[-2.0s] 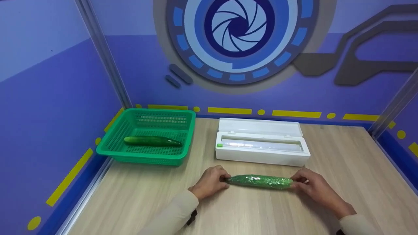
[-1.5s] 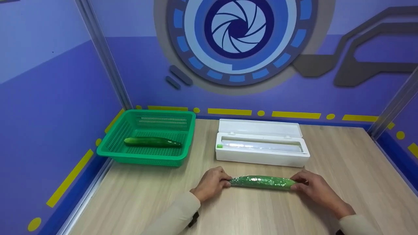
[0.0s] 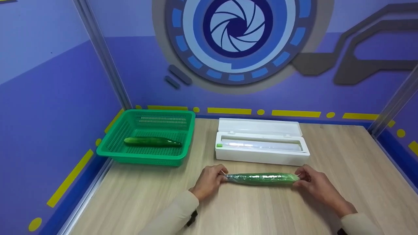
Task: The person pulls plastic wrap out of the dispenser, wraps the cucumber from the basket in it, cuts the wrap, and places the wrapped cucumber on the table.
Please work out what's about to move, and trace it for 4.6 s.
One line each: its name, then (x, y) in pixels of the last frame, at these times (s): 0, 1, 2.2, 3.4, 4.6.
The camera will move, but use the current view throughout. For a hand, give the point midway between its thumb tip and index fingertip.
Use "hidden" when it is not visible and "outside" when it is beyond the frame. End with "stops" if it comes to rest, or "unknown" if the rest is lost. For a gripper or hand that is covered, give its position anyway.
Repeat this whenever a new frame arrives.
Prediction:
green cucumber in plastic wrap: (263, 178) (262, 182) (260, 179) (269, 180) (292, 183)
left hand: (230, 178) (229, 179) (231, 180) (238, 182) (260, 186)
right hand: (296, 182) (293, 184) (294, 183) (301, 186) (325, 188)

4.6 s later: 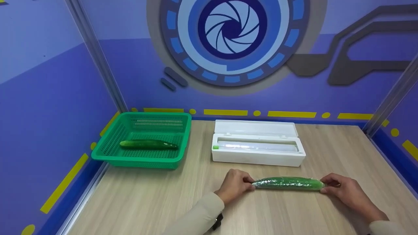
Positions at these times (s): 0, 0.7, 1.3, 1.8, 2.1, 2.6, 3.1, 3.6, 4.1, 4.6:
green cucumber in plastic wrap: (289, 183) (303, 183) (313, 182) (321, 182) (326, 182) (334, 182) (339, 181) (340, 179) stops
left hand: (257, 187) (269, 185) (278, 183) (286, 183) (290, 182) (297, 183) (302, 184) (302, 183) (302, 184) (283, 176)
right hand: (321, 188) (336, 187) (348, 185) (357, 187) (363, 188) (371, 188) (378, 188) (382, 187) (382, 181) (356, 167)

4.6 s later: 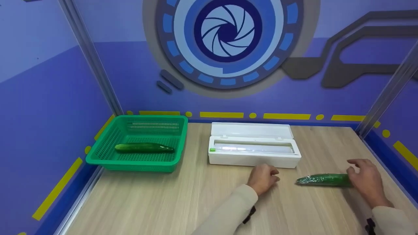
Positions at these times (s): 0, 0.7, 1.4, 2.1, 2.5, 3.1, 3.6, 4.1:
left hand: (280, 178) (243, 152) (224, 151) (223, 148) (224, 143) (223, 145) stops
right hand: (349, 168) (304, 157) (289, 156) (290, 153) (291, 149) (291, 152) stops

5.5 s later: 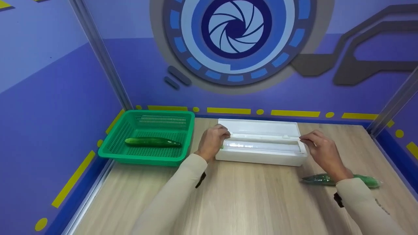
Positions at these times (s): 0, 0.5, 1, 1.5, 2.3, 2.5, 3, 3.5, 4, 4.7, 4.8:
clear plastic wrap sheet: (264, 140) (265, 136) (267, 134) (268, 133) (269, 156) (268, 162) (268, 168) (269, 173) (263, 180) stops
left hand: (232, 138) (232, 131) (233, 125) (235, 123) (236, 162) (233, 175) (232, 186) (232, 193) (229, 206) (234, 198) (234, 195)
right hand: (304, 142) (307, 133) (314, 126) (320, 123) (321, 163) (318, 174) (320, 187) (326, 197) (311, 212) (302, 211) (301, 210)

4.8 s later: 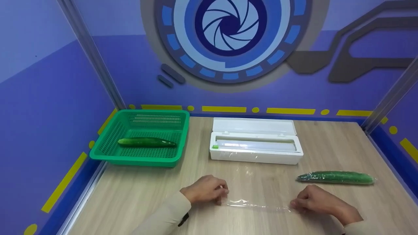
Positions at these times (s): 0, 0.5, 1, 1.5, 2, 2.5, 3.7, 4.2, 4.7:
left hand: (230, 195) (228, 203) (226, 206) (218, 190) (192, 147) (175, 138) (158, 144) (157, 144) (156, 140)
right hand: (298, 209) (294, 205) (294, 202) stops

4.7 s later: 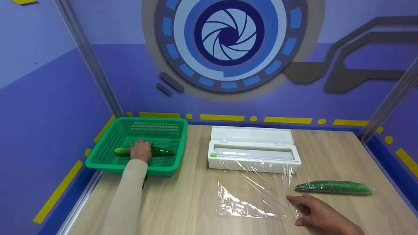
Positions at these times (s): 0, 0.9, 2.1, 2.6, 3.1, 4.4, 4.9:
dark green cucumber: (144, 151) (144, 152) (156, 139) (173, 144) (191, 150) (234, 182) (246, 192)
left hand: (153, 148) (154, 149) (172, 139) (189, 143) (207, 151) (248, 184) (257, 194)

